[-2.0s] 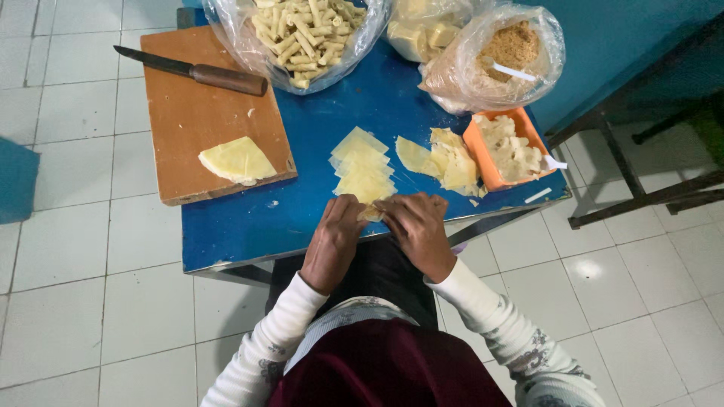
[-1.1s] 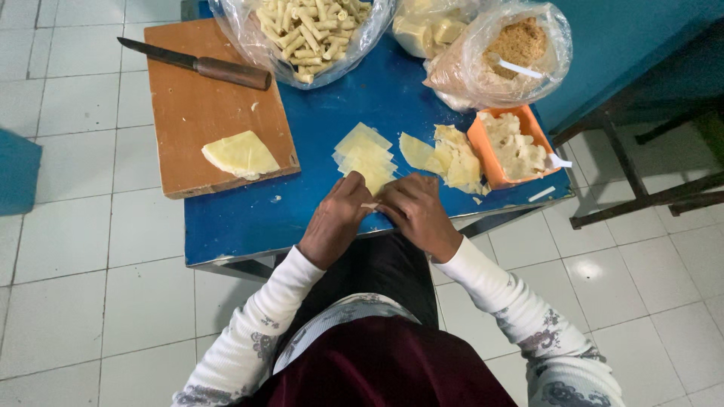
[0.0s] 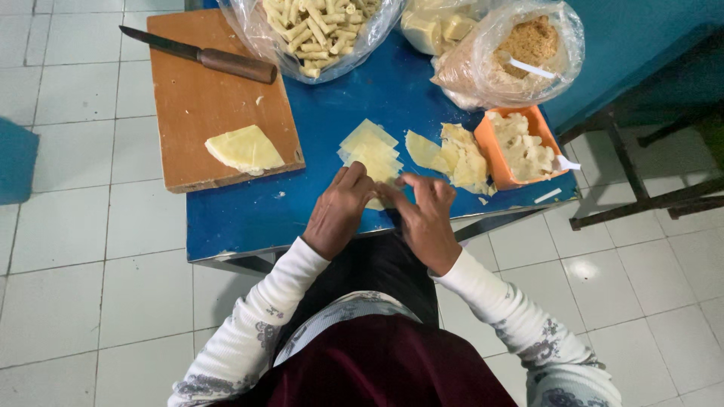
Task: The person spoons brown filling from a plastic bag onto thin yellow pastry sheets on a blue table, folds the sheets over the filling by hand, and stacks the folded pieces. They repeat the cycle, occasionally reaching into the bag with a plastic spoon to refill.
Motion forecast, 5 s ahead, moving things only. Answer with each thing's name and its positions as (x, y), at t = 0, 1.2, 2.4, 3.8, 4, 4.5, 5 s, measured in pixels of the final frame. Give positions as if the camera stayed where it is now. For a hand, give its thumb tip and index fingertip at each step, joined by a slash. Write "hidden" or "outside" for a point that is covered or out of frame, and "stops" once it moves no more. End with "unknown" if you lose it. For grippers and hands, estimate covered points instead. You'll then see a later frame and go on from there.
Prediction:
white plastic filling spoon: (532, 69) (532, 69) (533, 69) (393, 199) (394, 198) (520, 89) (520, 74)
left hand: (372, 195)/(370, 188) (376, 223)/(379, 197) (356, 201)/(350, 202) (354, 201)/(350, 179) (348, 189)/(348, 176) (357, 192)/(357, 169) (367, 198)/(362, 171)
right hand: (399, 204)/(382, 186) outside (548, 65)/(552, 62) (422, 214)/(419, 206) (426, 214)/(420, 205) (542, 102)/(540, 97) (438, 143)/(431, 136)

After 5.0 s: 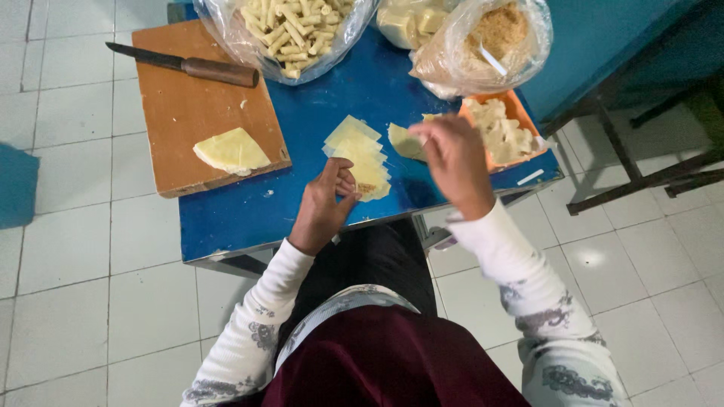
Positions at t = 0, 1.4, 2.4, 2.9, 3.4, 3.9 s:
left hand: (358, 194)/(351, 167) (357, 194)/(360, 185) (355, 188)/(363, 183) stops
right hand: (421, 134)/(414, 127) (377, 197)/(379, 184) (374, 190)/(374, 181) (373, 188)/(375, 182) (371, 192)/(374, 184) (371, 183)/(372, 174)

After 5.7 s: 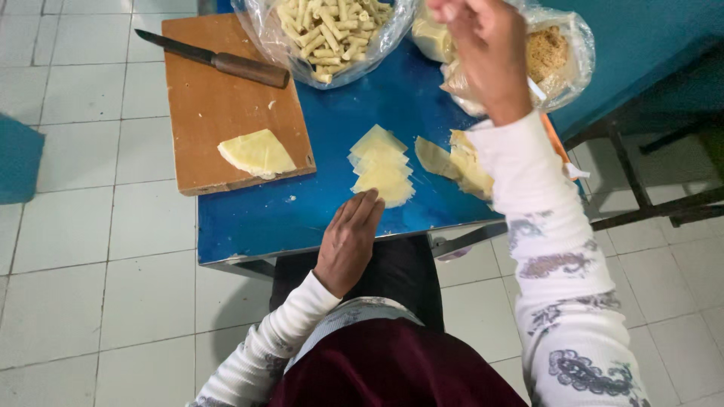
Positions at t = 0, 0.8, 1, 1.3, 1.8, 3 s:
white plastic filling spoon: (535, 89) (537, 87) (539, 87) (549, 83) (408, 190) (524, 73)
left hand: (367, 222)/(379, 201) (362, 203)/(354, 199) (360, 200)/(356, 199) (361, 198)/(359, 201) (360, 197)/(357, 189) (371, 203)/(372, 182)
right hand: outside (558, 91)/(556, 92) (559, 90)/(554, 85) (573, 92)/(568, 86) (443, 192)/(436, 188) (542, 83)/(542, 74)

